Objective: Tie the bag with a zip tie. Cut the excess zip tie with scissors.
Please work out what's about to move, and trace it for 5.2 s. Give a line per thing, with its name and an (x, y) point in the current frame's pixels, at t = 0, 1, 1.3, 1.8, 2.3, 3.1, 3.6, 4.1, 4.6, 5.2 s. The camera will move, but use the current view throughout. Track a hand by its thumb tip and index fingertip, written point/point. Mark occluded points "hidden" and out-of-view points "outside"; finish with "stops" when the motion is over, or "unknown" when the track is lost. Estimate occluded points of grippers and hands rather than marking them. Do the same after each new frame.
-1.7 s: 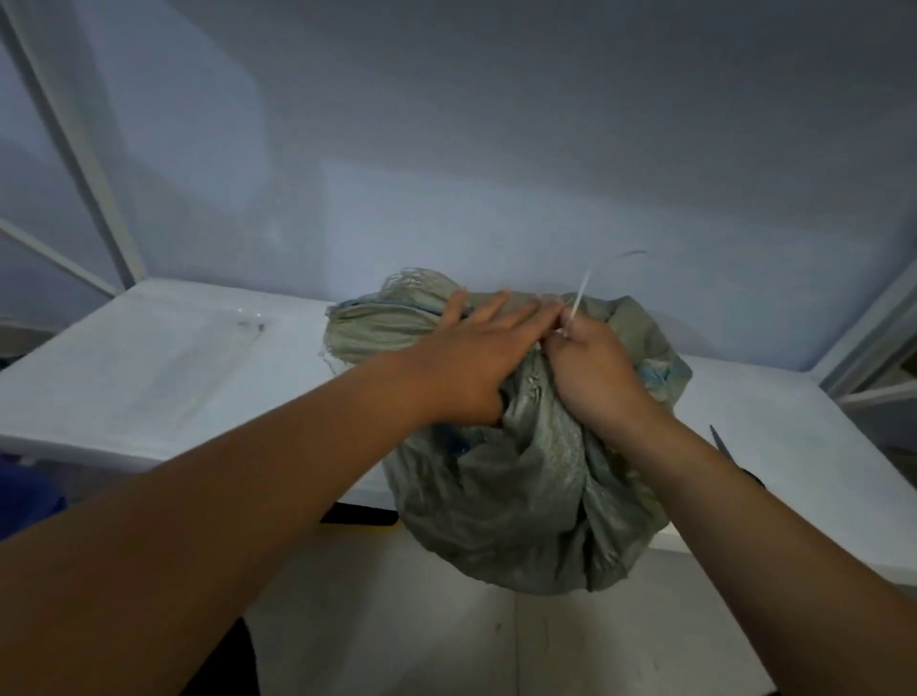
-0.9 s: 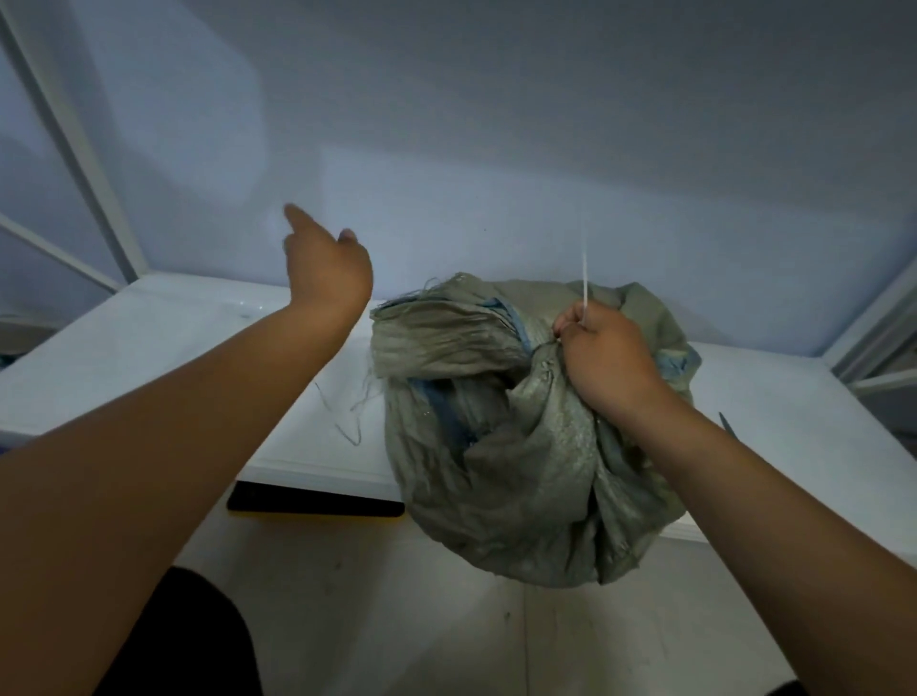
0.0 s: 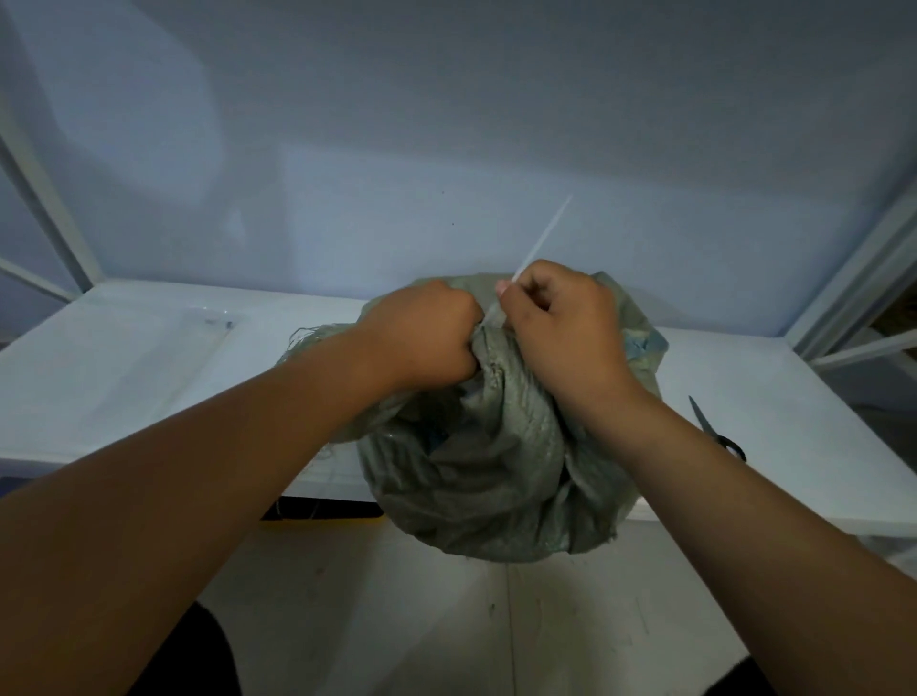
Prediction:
green woven sack: (502, 423) (545, 408) (546, 395) (536, 393) (517, 412) (447, 413) (449, 399) (470, 394) (478, 389) (475, 395)
white zip tie: (536, 247) (648, 293) (687, 333) (672, 323) (590, 230) (421, 185) (499, 142) (439, 100) (539, 95) (595, 144)
black-handled scissors: (716, 435) (722, 433) (719, 430) (711, 415) (627, 262) (568, 292) (497, 306) (538, 247) (506, 282) (501, 258)
left hand: (471, 343)/(458, 347) (641, 343)/(597, 358) (662, 363)/(627, 372) (649, 355)/(616, 371) (547, 294)/(517, 317) (426, 337)/(390, 342) (437, 286)/(430, 268) (503, 228)/(487, 277) (456, 263)/(437, 252) (467, 265)/(470, 255)
right hand: (506, 275)/(514, 311) (741, 440)/(737, 444) (715, 441)/(728, 456) (701, 430)/(708, 437) (559, 285)/(558, 285) (489, 319)/(526, 318) (484, 333)/(527, 296) (528, 270)/(564, 252) (508, 307)/(544, 272) (510, 304)/(547, 256)

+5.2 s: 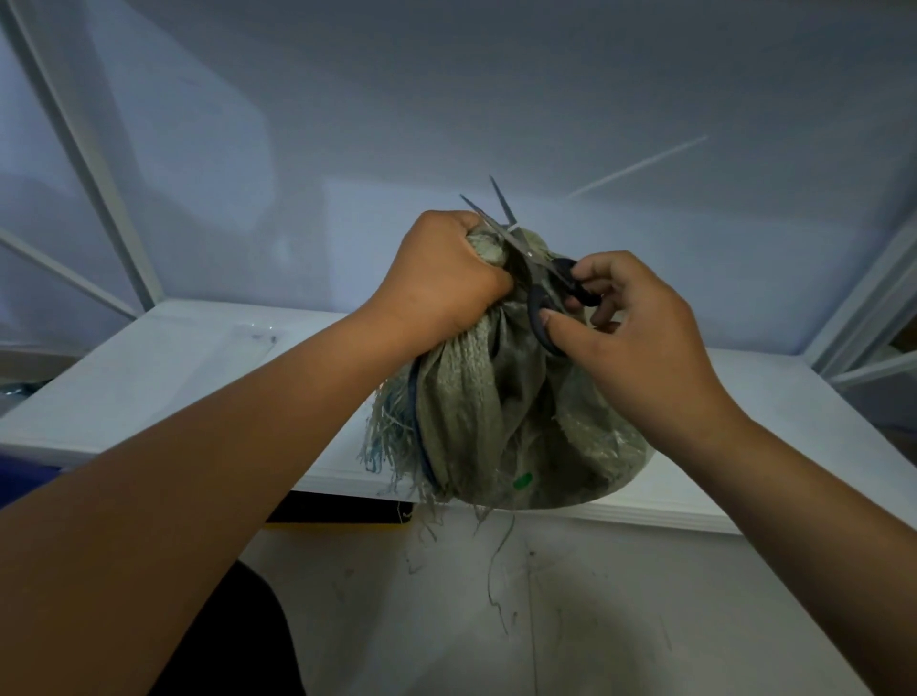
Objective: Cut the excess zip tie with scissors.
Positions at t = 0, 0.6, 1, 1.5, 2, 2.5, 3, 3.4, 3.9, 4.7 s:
green woven sack: (504, 390) (500, 404) (495, 407) (493, 409) (499, 404) (499, 406) (495, 409) (494, 410) (493, 411) (494, 422)
white zip tie: (605, 181) (594, 243) (580, 244) (591, 239) (600, 200) (607, 226) (610, 225) (609, 216) (588, 195) (581, 228)
black-handled scissors: (533, 267) (532, 288) (533, 298) (528, 303) (531, 296) (533, 298) (530, 302) (529, 301) (526, 307) (526, 329)
left hand: (499, 280)/(502, 271) (500, 307)/(490, 298) (491, 319)/(479, 315) (487, 328)/(486, 326) (494, 321)/(495, 305) (492, 314)/(489, 308) (492, 315)/(485, 306) (494, 318)/(491, 310) (497, 324)/(498, 318) (496, 339)/(496, 337)
right hand: (536, 311)/(566, 271) (535, 337)/(557, 280) (540, 344)/(557, 290) (534, 349)/(543, 288) (529, 345)/(543, 286) (528, 345)/(538, 299) (524, 345)/(539, 312) (520, 344)/(543, 311) (520, 347)/(547, 325) (512, 363)/(555, 355)

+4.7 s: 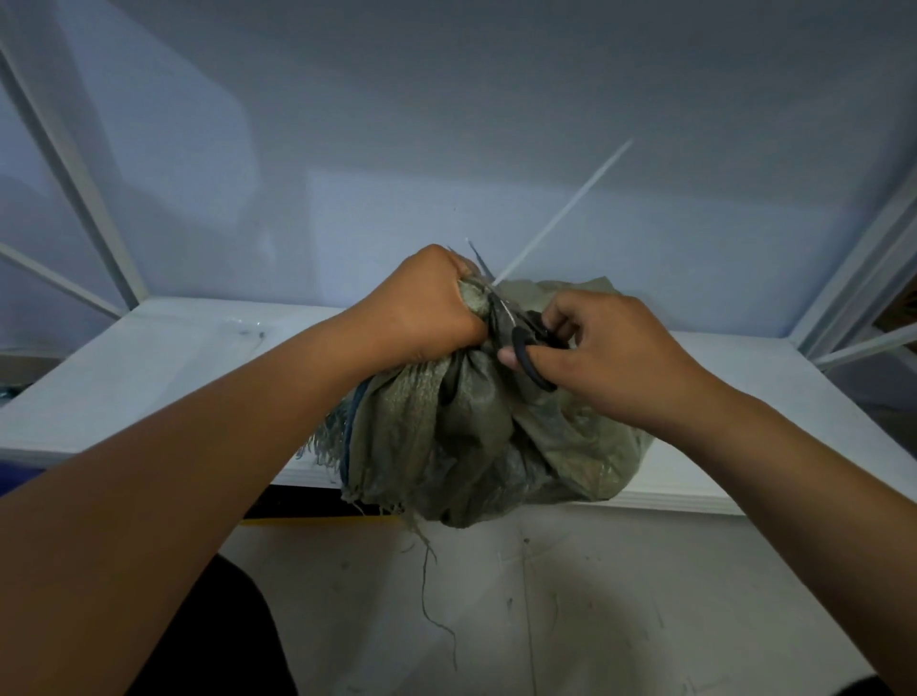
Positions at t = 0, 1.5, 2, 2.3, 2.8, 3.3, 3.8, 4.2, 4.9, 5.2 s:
green woven sack: (480, 409) (507, 409) (497, 410) (497, 410) (506, 391) (508, 392) (505, 412) (502, 418) (499, 414) (514, 413)
white zip tie: (562, 212) (525, 234) (583, 222) (549, 211) (527, 235) (505, 259) (526, 301) (529, 320) (520, 319) hidden
black-handled scissors: (509, 316) (566, 278) (525, 309) (529, 308) (550, 276) (590, 264) (548, 286) (536, 311) (532, 308) (544, 294)
left hand: (480, 327)/(479, 325) (502, 330)/(487, 325) (481, 324)/(480, 321) (480, 316)/(479, 318) (498, 296)/(479, 285) (519, 301)/(503, 286) (569, 329)/(530, 312) (548, 357)/(560, 317) (538, 356)/(538, 320) (547, 296)/(536, 312)
right hand: (495, 350)/(539, 341) (515, 304)/(563, 310) (486, 348)/(544, 344) (494, 346)/(565, 345) (499, 303)/(574, 315) (540, 279)/(593, 321) (560, 329)/(568, 336) (531, 347)/(565, 345) (529, 347)/(541, 323) (550, 331)/(550, 330)

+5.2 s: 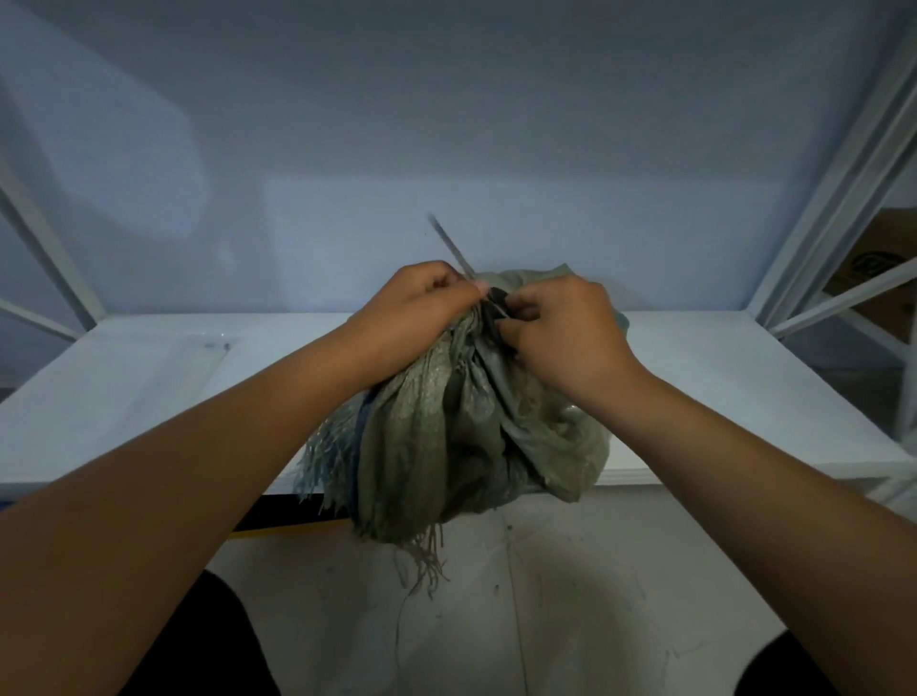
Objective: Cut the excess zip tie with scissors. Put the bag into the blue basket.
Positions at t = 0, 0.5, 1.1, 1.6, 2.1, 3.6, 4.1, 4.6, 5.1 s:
green woven sack: (466, 402) (498, 388) (510, 364) (513, 359) (499, 354) (480, 357) (460, 364) (457, 358) (476, 361)
black-handled scissors: (477, 283) (672, 262) (712, 268) (725, 325) (716, 366) (675, 350) stops
left hand: (488, 284)/(480, 301) (534, 270)/(519, 299) (622, 341)/(594, 310) (654, 341)/(614, 308) (644, 350)/(614, 320) (560, 337)/(574, 333) (526, 366)/(536, 335) (501, 379)/(505, 360) (587, 360)/(580, 326)
right hand: (497, 319)/(498, 318) (563, 293)/(570, 318) (622, 321)/(632, 350) (656, 358)/(667, 381) (686, 401)/(709, 418) (574, 362)/(562, 321) (529, 359)/(503, 330) (527, 308)/(522, 305) (552, 295)/(539, 310)

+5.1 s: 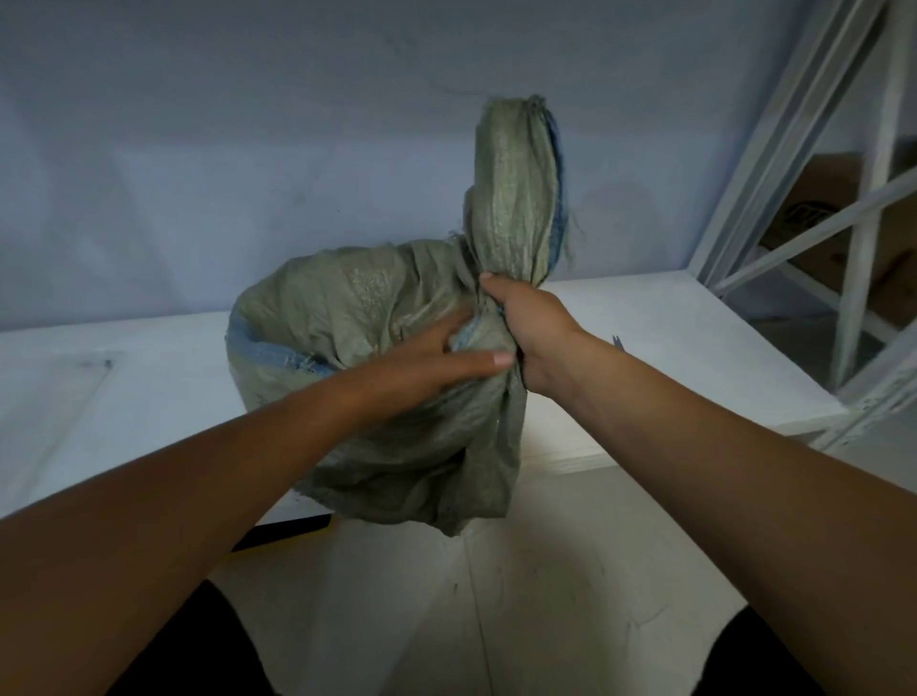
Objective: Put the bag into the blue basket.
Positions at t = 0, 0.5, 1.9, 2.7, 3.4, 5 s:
green woven sack: (394, 366) (389, 368) (371, 392) (380, 398) (385, 400) (361, 469)
left hand: (518, 358)/(511, 314) (460, 426)/(464, 426) (496, 441)/(475, 419) (483, 403)/(490, 391) (510, 436)/(482, 415) (348, 413)/(313, 450)
right hand: (479, 279)/(467, 296) (516, 277)/(526, 283) (543, 314)/(531, 302) (433, 321)/(434, 331) (488, 330)/(492, 335) (507, 472)/(501, 468)

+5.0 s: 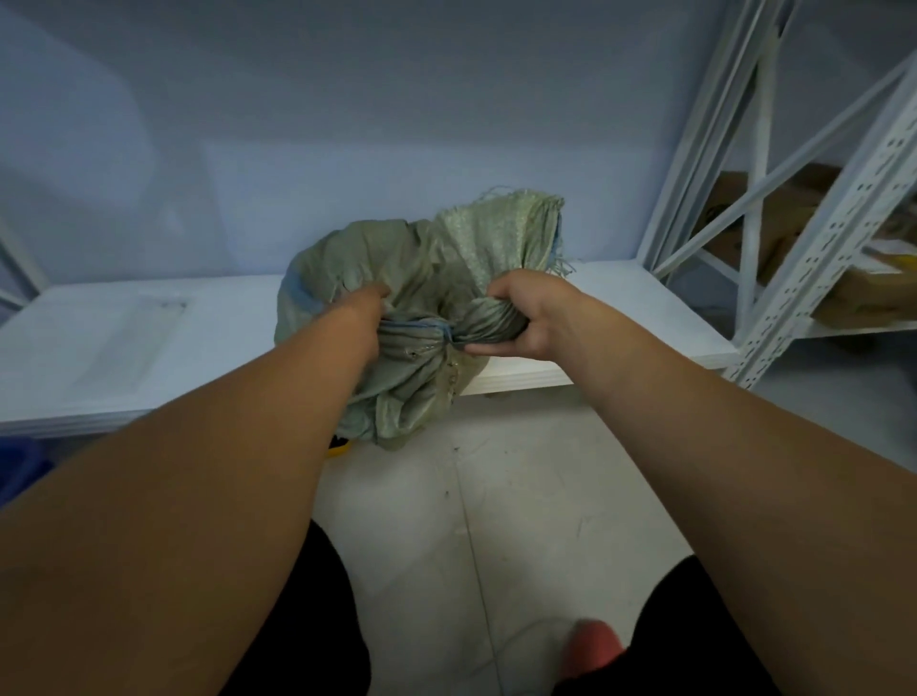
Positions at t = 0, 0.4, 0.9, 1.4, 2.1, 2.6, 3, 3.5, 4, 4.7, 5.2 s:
green woven sack: (401, 316) (395, 322) (401, 322) (401, 322) (398, 317) (399, 295) (401, 283) (442, 353) (434, 407) (431, 483) (416, 464)
left hand: (394, 286)/(365, 323) (382, 311)/(350, 355) (373, 356)/(373, 375) (363, 350)/(372, 374) (399, 303)/(421, 332) (405, 297)/(422, 293) (413, 267)/(426, 259) (439, 268)/(450, 288) (452, 377)/(436, 417) (446, 422)/(418, 396) (465, 381)/(438, 359)
right hand: (484, 307)/(481, 304) (490, 313)/(492, 315) (445, 332)/(451, 338) (447, 323)/(465, 329) (435, 332)/(430, 338) (441, 287)/(447, 272) (455, 263)/(456, 247) (439, 271)/(435, 285) (432, 339)/(445, 349) (441, 299)/(446, 289) (394, 241)/(428, 222)

